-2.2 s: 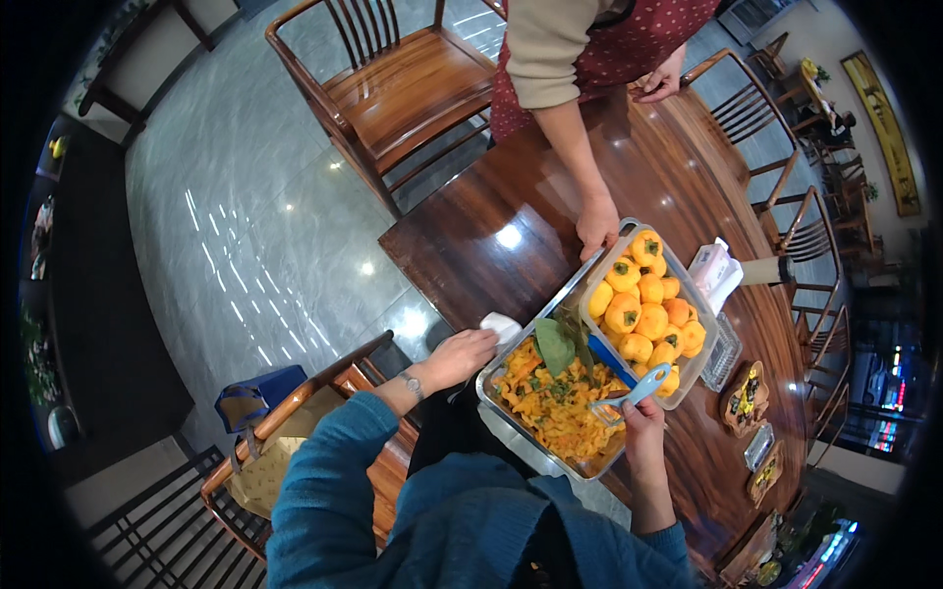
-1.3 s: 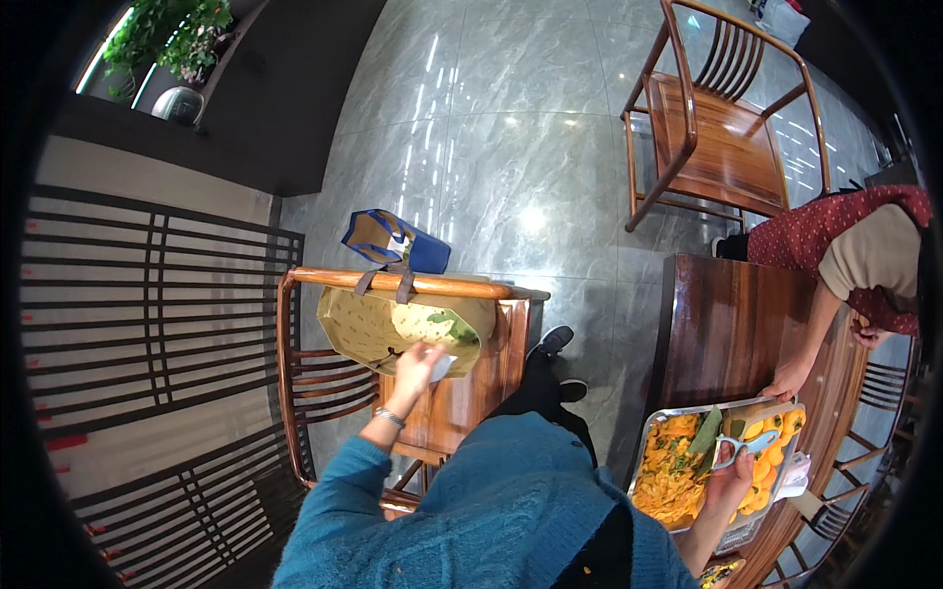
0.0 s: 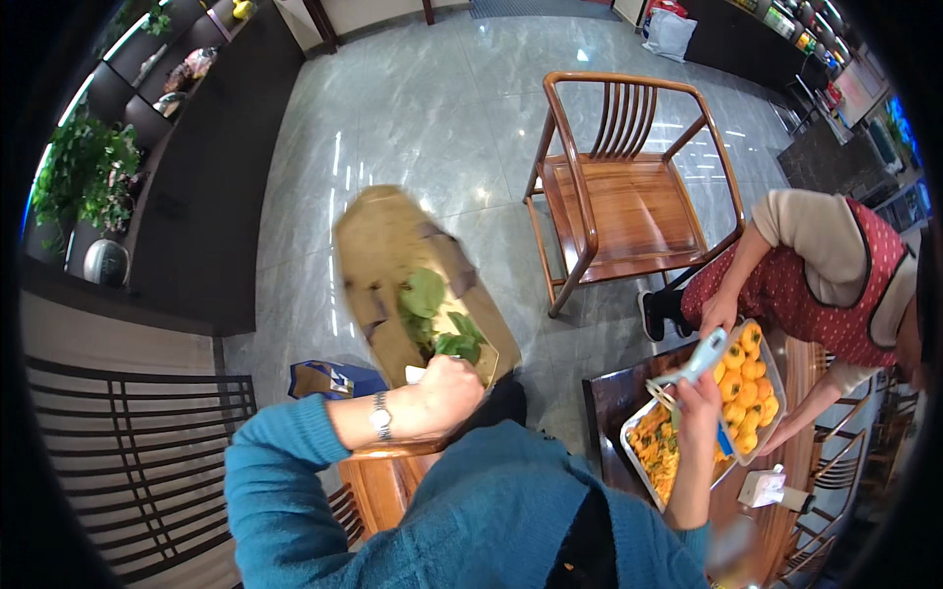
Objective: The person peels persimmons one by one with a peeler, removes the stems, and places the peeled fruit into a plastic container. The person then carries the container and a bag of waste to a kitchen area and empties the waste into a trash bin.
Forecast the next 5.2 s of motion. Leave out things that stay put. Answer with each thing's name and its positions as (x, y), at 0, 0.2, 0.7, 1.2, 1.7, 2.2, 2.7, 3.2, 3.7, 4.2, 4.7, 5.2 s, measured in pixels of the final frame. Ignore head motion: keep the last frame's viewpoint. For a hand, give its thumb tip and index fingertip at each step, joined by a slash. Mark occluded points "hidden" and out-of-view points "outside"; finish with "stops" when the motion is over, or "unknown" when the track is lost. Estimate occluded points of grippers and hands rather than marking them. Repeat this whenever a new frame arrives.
light blue peeler: (693, 368) (605, 297) (409, 279) (350, 254) (338, 256) (335, 186) (364, 77) (442, 35) (557, 33) (666, 57) (708, 103) (753, 177)
white tissue: (415, 375) (442, 339) hidden hidden hidden hidden (342, 91) (427, 59) (510, 42) (581, 36) (660, 70) hidden
gold tote bag: (420, 294) (488, 259) (388, 212) (316, 282) (310, 271) (309, 171) (380, 52) (467, 37) (522, 42) (617, 62) (685, 105) (712, 144)
blue tote bag: (336, 381) (336, 381) (336, 381) (328, 395) (311, 391) (299, 233) (349, 104) (431, 52) (491, 39) (578, 48) (650, 84) (681, 120)
left hand: (461, 399)/(458, 395) (482, 359)/(477, 354) (397, 282)/(394, 278) (350, 383)/(347, 388) (335, 381)/(335, 380) (304, 234)/(298, 221) (350, 87)/(359, 74) (416, 47)/(414, 43) (478, 27)/(478, 24) (575, 39)/(580, 38) (656, 73)/(661, 73) (694, 124)/(697, 123)
right hand: (680, 386)/(684, 366) (590, 317)/(591, 301) (418, 282)/(415, 271) (355, 260)/(350, 253) (341, 259)/(337, 253) (340, 189)/(340, 183) (369, 78)/(372, 74) (438, 37)/(443, 38) (547, 31)/(546, 33) (663, 56)/(659, 54) (707, 100)/(704, 101) (751, 174)/(750, 175)

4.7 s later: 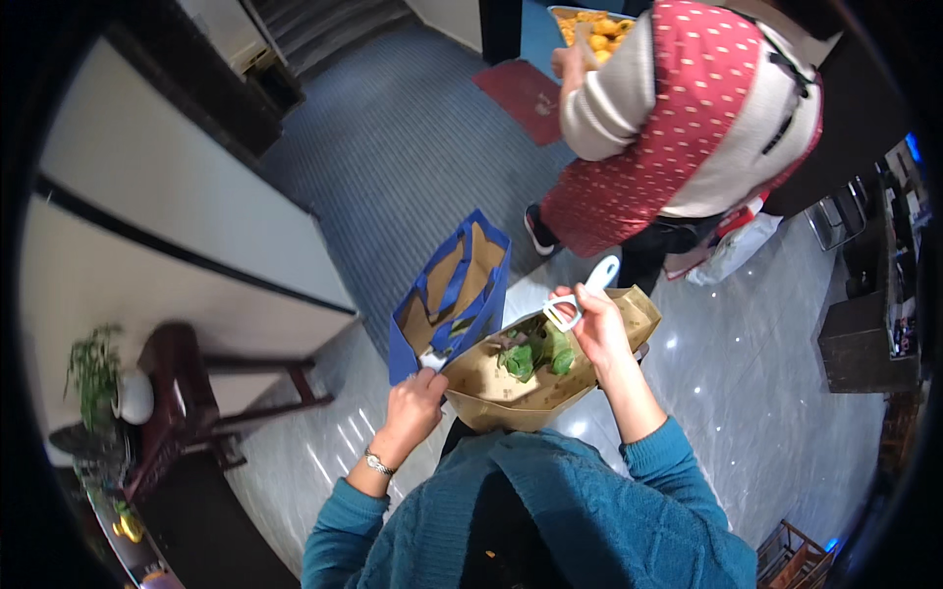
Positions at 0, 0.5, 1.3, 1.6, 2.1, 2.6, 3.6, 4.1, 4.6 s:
light blue peeler: (586, 290) (738, 293) (682, 326) (665, 366) (667, 369) (656, 376) (643, 392) (645, 325) (588, 264)
white tissue: (432, 359) hidden hidden hidden (573, 330) (579, 333) (573, 372) (509, 300) (434, 240)
gold tote bag: (538, 365) (640, 276) (691, 284) (676, 340) (679, 335) (651, 344) (625, 380) (621, 324) (560, 278)
blue tote bag: (451, 294) (584, 243) (641, 271) (633, 324) (608, 289) (581, 289) (567, 370) (544, 286) (494, 215)
left hand: (433, 401)/(438, 396) (581, 309)/(587, 305) (633, 331)/(636, 330) (621, 359)/(629, 347) (579, 316)/(575, 309) (581, 317)/(576, 312) (566, 358)/(559, 363) (500, 283)/(497, 281) (416, 230)/(421, 233)
right hand: (579, 290)/(573, 289) (733, 292)/(731, 291) (684, 343)/(688, 329) (663, 375)/(674, 369) (666, 380)/(673, 380) (663, 384)/(667, 382) (640, 397)/(648, 396) (639, 333)/(648, 332) (584, 275)/(591, 270)

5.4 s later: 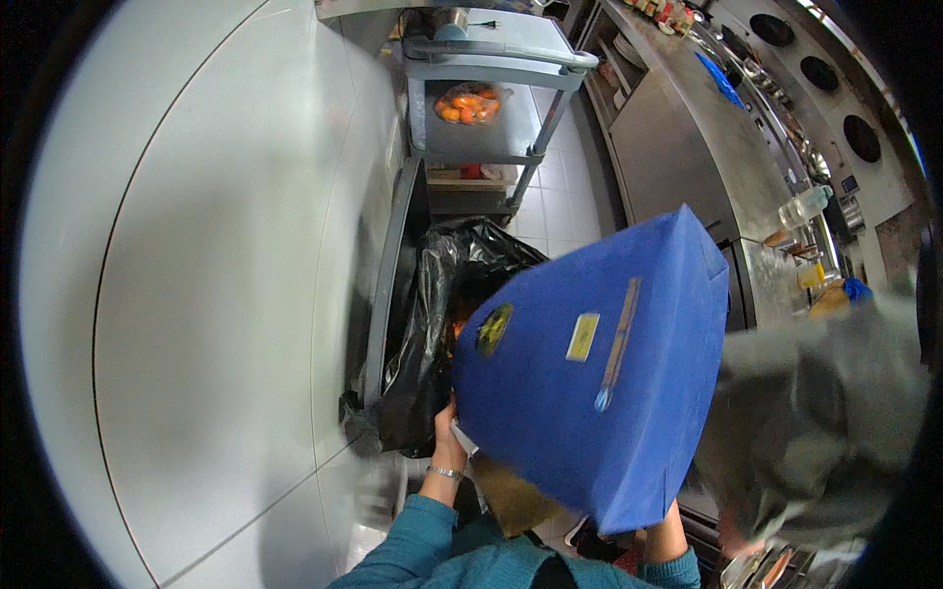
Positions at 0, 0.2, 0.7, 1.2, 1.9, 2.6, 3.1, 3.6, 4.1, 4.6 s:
light blue peeler: (667, 473) (676, 461) (702, 424) (701, 467) (696, 490) (729, 487) (811, 540) (855, 494) (746, 271) (632, 243)
white tissue: (464, 439) (466, 431) (478, 419) hidden hidden (800, 370) (568, 430) (511, 409) (528, 479) (549, 561)
gold tote bag: (513, 498) (504, 505) (598, 452) (643, 467) (694, 467) (755, 438) (799, 427) (690, 437) (623, 411) (618, 398)
blue tote bag: (592, 368) (584, 355) (573, 298) (601, 336) (847, 304) (844, 367) stops
left hand: (451, 392)/(468, 385) (454, 395)/(470, 388) (467, 374)/(477, 382) (654, 396)/(638, 398) (818, 358)/(818, 354) (804, 353)/(824, 342) (581, 394)/(576, 380) (509, 377)/(520, 369) (496, 482)/(510, 473) (533, 532)/(525, 518)
right hand: (632, 446)/(637, 432) (638, 439)/(647, 417) (680, 434)/(700, 414) (689, 473)/(695, 477) (693, 502)/(701, 498) (728, 496)/(736, 493) (797, 529)/(806, 524) (837, 518)/(832, 492) (734, 260)/(720, 267) (623, 267)/(617, 283)

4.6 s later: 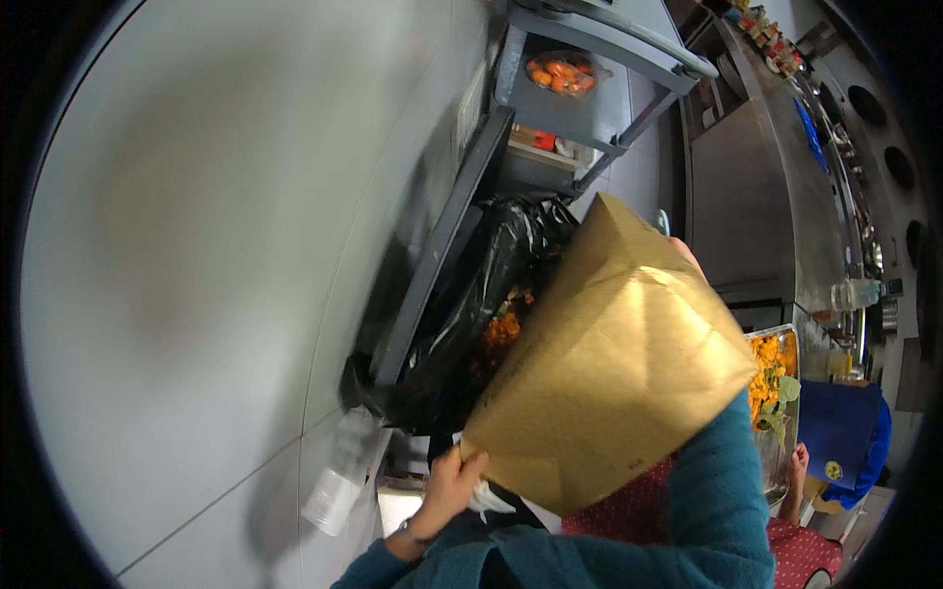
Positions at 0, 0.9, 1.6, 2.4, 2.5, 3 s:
light blue peeler: (665, 224) (699, 372) (602, 562) (610, 586) stops
white tissue: (488, 501) (472, 474) (536, 216) (574, 243) (578, 248) (573, 266)
gold tote bag: (607, 361) (598, 442) (618, 525) (641, 554) (641, 553) (635, 562)
black trash bag: (471, 309) (471, 309) (471, 312) (503, 337) stops
left hand: (483, 464)/(481, 449) (473, 422)/(478, 394) (566, 153)/(561, 150) (595, 177)/(582, 174) (597, 184)/(583, 180) (599, 209)/(583, 200)
right hand: (650, 243)/(640, 257) (675, 382)/(676, 371) (606, 572)/(604, 567) outside outside outside

